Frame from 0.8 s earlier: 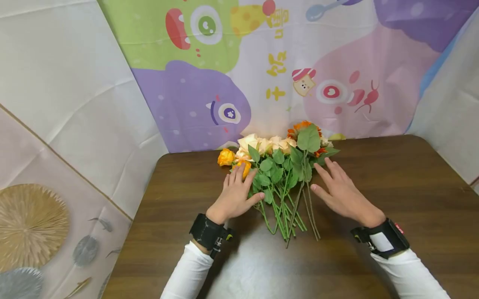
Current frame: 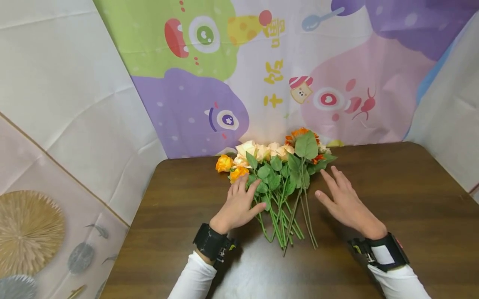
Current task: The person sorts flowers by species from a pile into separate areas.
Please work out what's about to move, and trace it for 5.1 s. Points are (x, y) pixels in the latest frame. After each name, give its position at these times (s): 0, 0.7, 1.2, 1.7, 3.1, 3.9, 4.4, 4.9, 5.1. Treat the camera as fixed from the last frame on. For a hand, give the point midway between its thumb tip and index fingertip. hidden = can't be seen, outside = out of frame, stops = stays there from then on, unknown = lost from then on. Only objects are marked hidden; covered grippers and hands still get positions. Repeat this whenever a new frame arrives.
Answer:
left hand: (260, 189) (296, 181) (308, 188) (305, 192) unknown
right hand: (313, 180) (320, 177) (320, 177) (321, 178) (313, 185) (307, 188) (302, 191) (298, 191) (296, 190)

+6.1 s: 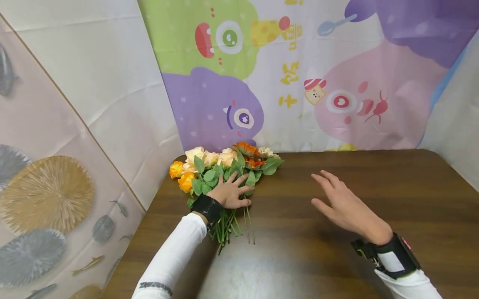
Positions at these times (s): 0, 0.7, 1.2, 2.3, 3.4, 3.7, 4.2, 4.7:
bunch of peach and orange roses: (207, 182) (196, 181) (193, 180) (197, 178) stops
orange sunflower: (242, 165) (232, 166) (231, 164) (232, 163) (263, 145) (284, 155) (297, 159) (321, 145)
orange sunflower: (252, 172) (242, 170) (242, 167) (239, 162) stops
cream sunflower: (268, 161) (257, 162) stops
left hand: (250, 193) (238, 193) (235, 192) (224, 190) (268, 182) (285, 192) (291, 196) (270, 179)
right hand: (307, 187) (308, 187) (308, 187) (307, 191) (289, 198) (285, 200) (289, 202) (308, 190)

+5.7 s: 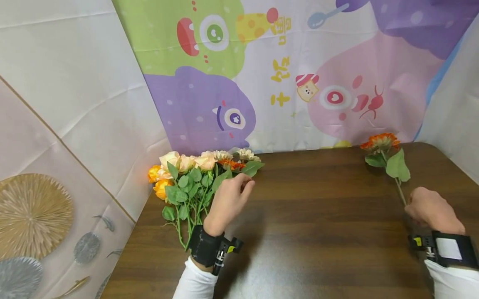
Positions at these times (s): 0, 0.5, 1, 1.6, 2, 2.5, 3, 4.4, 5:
orange sunflower: (389, 165) (389, 170) (389, 178) stops
orange sunflower: (227, 174) (227, 174) (227, 174) (227, 174) (227, 174) (222, 180) (224, 166) (268, 147) (288, 150)
left hand: (250, 179) (247, 180) (238, 181) (214, 199) (213, 202) (212, 205) (213, 197) (273, 192) (287, 196)

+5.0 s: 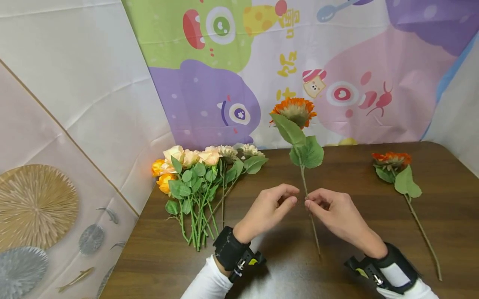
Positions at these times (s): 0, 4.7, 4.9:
orange sunflower: (299, 145) (414, 174) (414, 174)
left hand: (292, 193) (225, 186) (219, 195)
right hand: (300, 200) (412, 181) (388, 178)

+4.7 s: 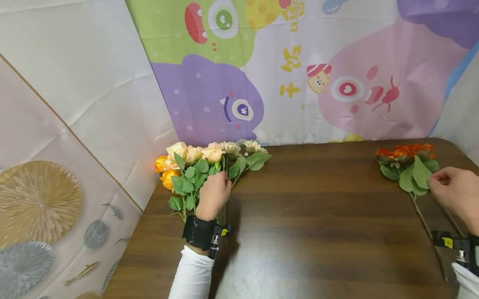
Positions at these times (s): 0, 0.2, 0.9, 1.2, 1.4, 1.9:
cream sunflower: (229, 164) (229, 164) (229, 165) (231, 164) (232, 159) (235, 144)
left hand: (228, 183) (222, 191) (223, 192) (224, 189) (225, 188) (226, 182)
right hand: (419, 178) (394, 176) (350, 187) (348, 188) (346, 188) (339, 191)

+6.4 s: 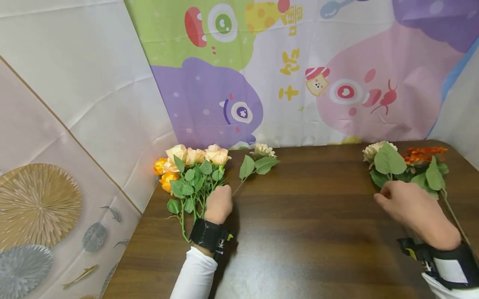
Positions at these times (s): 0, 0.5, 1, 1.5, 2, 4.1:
cream sunflower: (255, 164) (283, 144) (335, 141) (346, 136) (387, 139) hidden
left hand: (227, 196) (245, 188) (286, 201) (304, 210) (299, 207) (292, 207)
right hand: (369, 197) (339, 197) (304, 201) (312, 197) (367, 185) unknown

